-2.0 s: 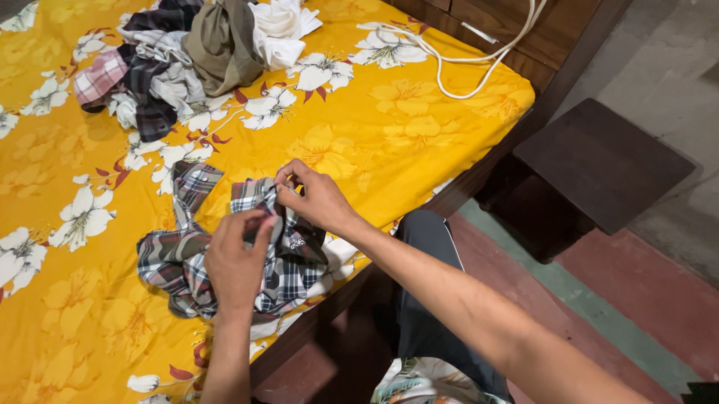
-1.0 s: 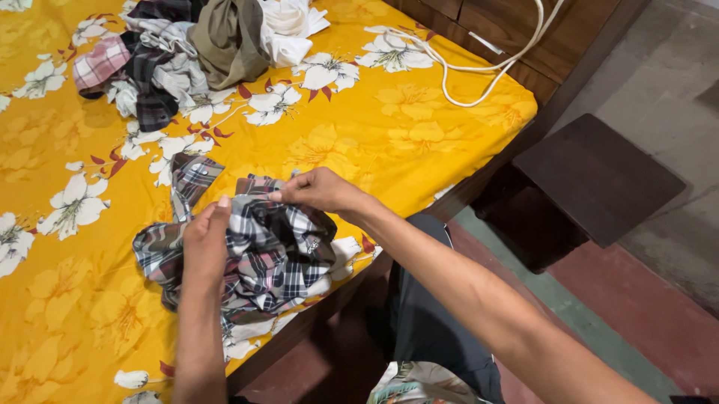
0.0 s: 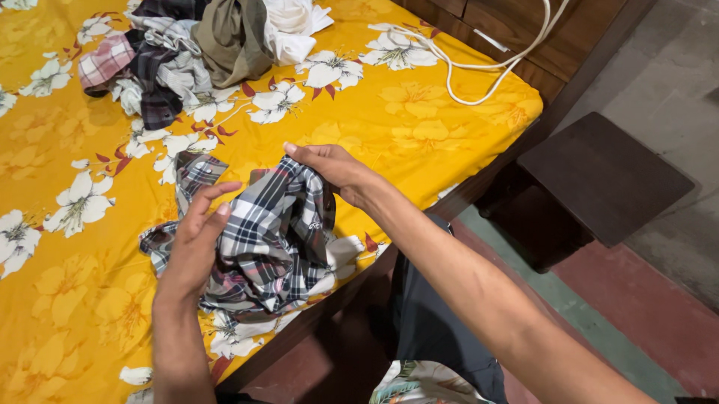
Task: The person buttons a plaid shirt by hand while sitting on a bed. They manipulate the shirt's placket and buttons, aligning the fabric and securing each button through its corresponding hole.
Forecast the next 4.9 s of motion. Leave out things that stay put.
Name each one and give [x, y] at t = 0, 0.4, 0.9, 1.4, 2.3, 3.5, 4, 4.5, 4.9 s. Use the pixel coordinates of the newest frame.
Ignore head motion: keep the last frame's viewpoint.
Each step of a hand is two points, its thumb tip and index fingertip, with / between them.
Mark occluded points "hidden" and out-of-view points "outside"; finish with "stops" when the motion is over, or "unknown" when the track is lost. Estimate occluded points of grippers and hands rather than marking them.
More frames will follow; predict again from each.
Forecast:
gray, black and pink plaid shirt: [254, 240] [260, 230] [260, 228] [261, 238] [252, 222] [260, 231] [259, 237] [258, 234] [258, 227]
left hand: [229, 207]/[238, 188] [253, 233]/[238, 207] [229, 207]/[236, 199] [248, 178]/[243, 157] [174, 161]/[192, 162] [207, 201]/[230, 205] [241, 212]/[237, 202] [202, 203]/[220, 195] [209, 201]/[211, 207]
right hand: [288, 147]/[288, 169] [306, 127]/[301, 140] [295, 143]/[282, 124] [273, 173]/[265, 165] [282, 143]/[279, 154] [288, 156]/[279, 113] [272, 185]/[265, 167] [272, 174]/[264, 157] [284, 160]/[277, 147]

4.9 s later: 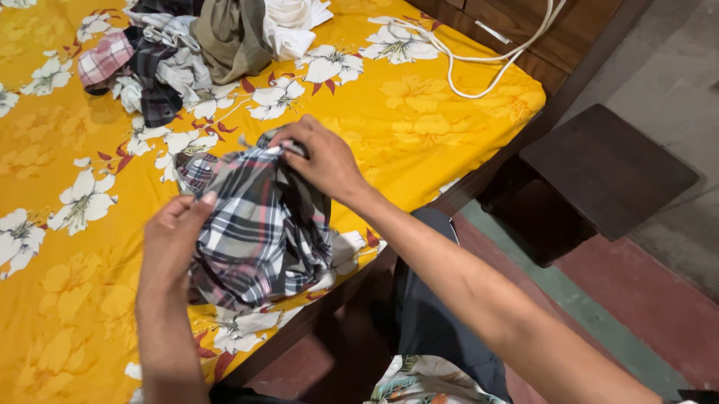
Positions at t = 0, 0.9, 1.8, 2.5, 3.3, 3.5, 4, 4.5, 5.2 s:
gray, black and pink plaid shirt: [258, 222] [269, 227] [269, 225] [264, 228] [269, 235] [271, 235] [269, 234] [263, 230] [267, 229]
left hand: [209, 197]/[211, 202] [232, 195]/[229, 196] [231, 195]/[225, 180] [183, 186]/[207, 181] [274, 218]/[260, 172] [280, 214]/[258, 182] [252, 194]/[244, 173] [191, 179]/[192, 156] [231, 175]/[210, 139]
right hand: [284, 155]/[276, 142] [278, 153]/[282, 153] [287, 160]/[274, 146] [298, 142]/[278, 142] [292, 150]/[289, 147] [298, 149]/[303, 143] [311, 146]/[307, 128] [291, 174]/[281, 164] [262, 173]/[254, 160]

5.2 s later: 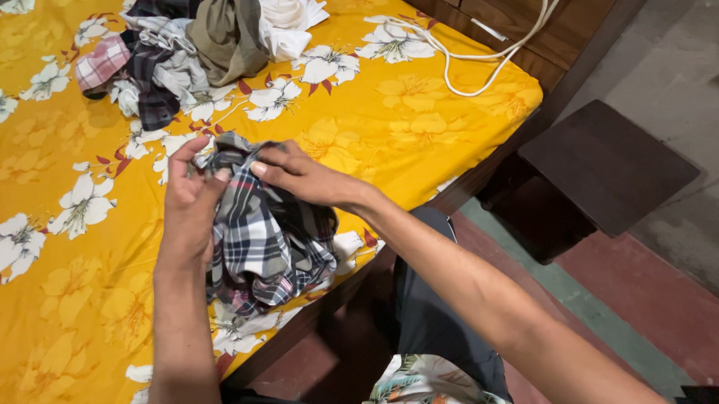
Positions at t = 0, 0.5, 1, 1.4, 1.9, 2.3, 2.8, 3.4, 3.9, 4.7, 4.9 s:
left hand: [228, 176]/[207, 140] [236, 178]/[219, 127] [236, 179]/[227, 140] [240, 191]/[229, 152] [231, 183]/[190, 123] [184, 185]/[173, 134] [202, 179]/[177, 132] [214, 175]/[184, 129] [230, 179]/[179, 145] [278, 210]/[253, 190] [273, 211]/[246, 207]
right hand: [259, 174]/[251, 161] [259, 164]/[251, 169] [277, 144]/[280, 159] [283, 140]/[262, 146] [277, 140]/[257, 142] [266, 158]/[266, 169] [271, 151]/[256, 159] [258, 173]/[248, 182] [261, 166]/[250, 182] [270, 136]/[244, 155] [278, 135]/[253, 146]

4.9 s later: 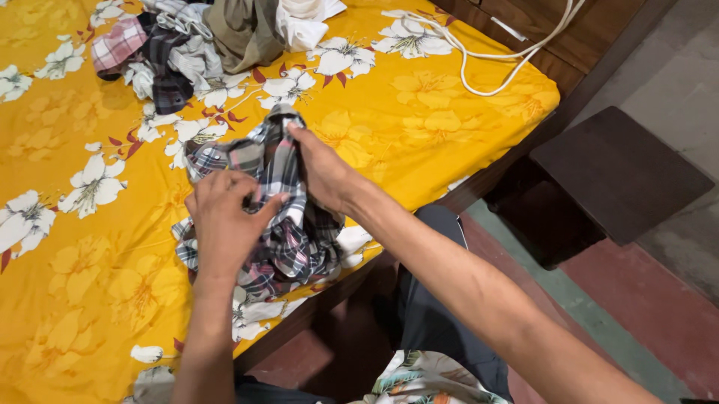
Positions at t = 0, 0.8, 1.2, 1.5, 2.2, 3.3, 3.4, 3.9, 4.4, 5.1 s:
gray, black and pink plaid shirt: [270, 218] [276, 208] [259, 208] [268, 215] [274, 220] [271, 222] [270, 222] [271, 229] [273, 227] [264, 223]
left hand: [285, 201]/[258, 196] [235, 202]/[226, 187] [185, 171]/[170, 169] [248, 218]/[242, 204] [286, 181]/[267, 160] [262, 191]/[244, 181] [243, 184]/[227, 176] [287, 201]/[283, 181] [269, 184]/[257, 181] [218, 171]/[208, 167]
right hand: [292, 125]/[266, 136] [307, 109]/[299, 107] [263, 153]/[288, 141] [305, 121]/[297, 128] [300, 134]/[289, 133] [305, 162]/[300, 143] [312, 160]/[312, 156] [294, 162]/[289, 163] [281, 178]/[276, 179] [302, 201]/[303, 202]

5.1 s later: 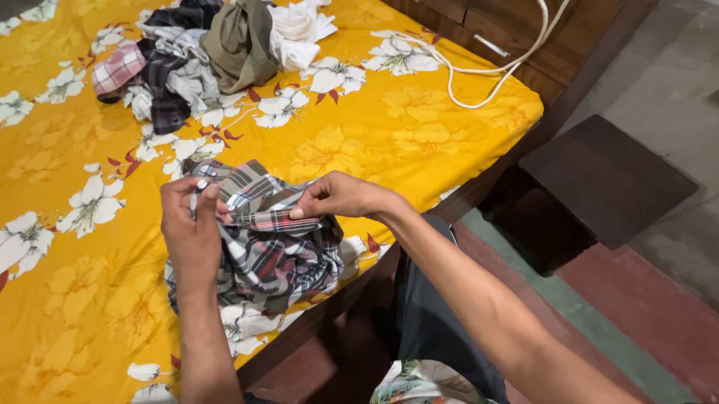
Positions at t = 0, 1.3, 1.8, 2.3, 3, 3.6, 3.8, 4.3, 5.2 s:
left hand: [216, 189]/[206, 185] [273, 215]/[263, 212] [273, 216]/[263, 207] [265, 217]/[260, 212] [268, 218]/[263, 216] [265, 218]/[259, 214] [265, 218]/[256, 214] [266, 218]/[257, 209] [260, 210]/[248, 210]
right hand: [297, 216]/[298, 217] [279, 204]/[283, 196] [278, 208]/[279, 198] [280, 210]/[279, 202] [279, 208]/[278, 203] [279, 219]/[273, 201] [280, 219]/[274, 202] [275, 214]/[268, 203] [271, 209]/[260, 197]

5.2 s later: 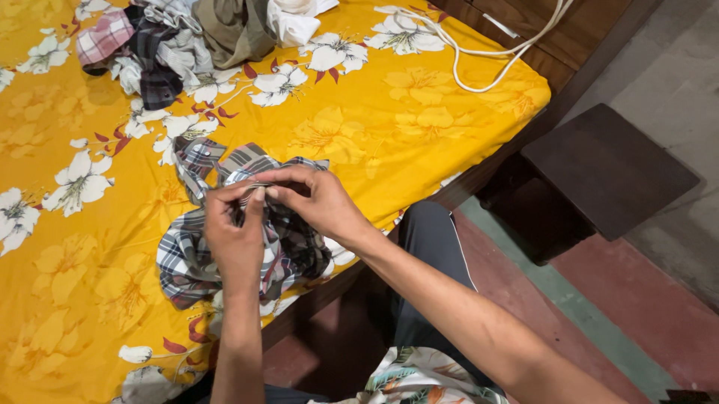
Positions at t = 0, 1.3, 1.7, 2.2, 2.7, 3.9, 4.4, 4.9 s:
gray, black and pink plaid shirt: [265, 227] [269, 227] [266, 225] [266, 224] [264, 223] [257, 231] [247, 226] [262, 229]
left hand: [260, 193]/[247, 192] [258, 185]/[246, 181] [233, 193]/[224, 191] [254, 205]/[237, 201] [263, 211]/[253, 202] [257, 203]/[249, 191] [291, 210]/[286, 201] [264, 201]/[259, 191]
right hand: [271, 192]/[260, 179] [271, 193]/[260, 174] [268, 180]/[267, 161] [275, 158]/[282, 144] [286, 152]/[293, 143] [285, 196]/[286, 205] [290, 178]/[283, 182] [285, 197]/[276, 187]

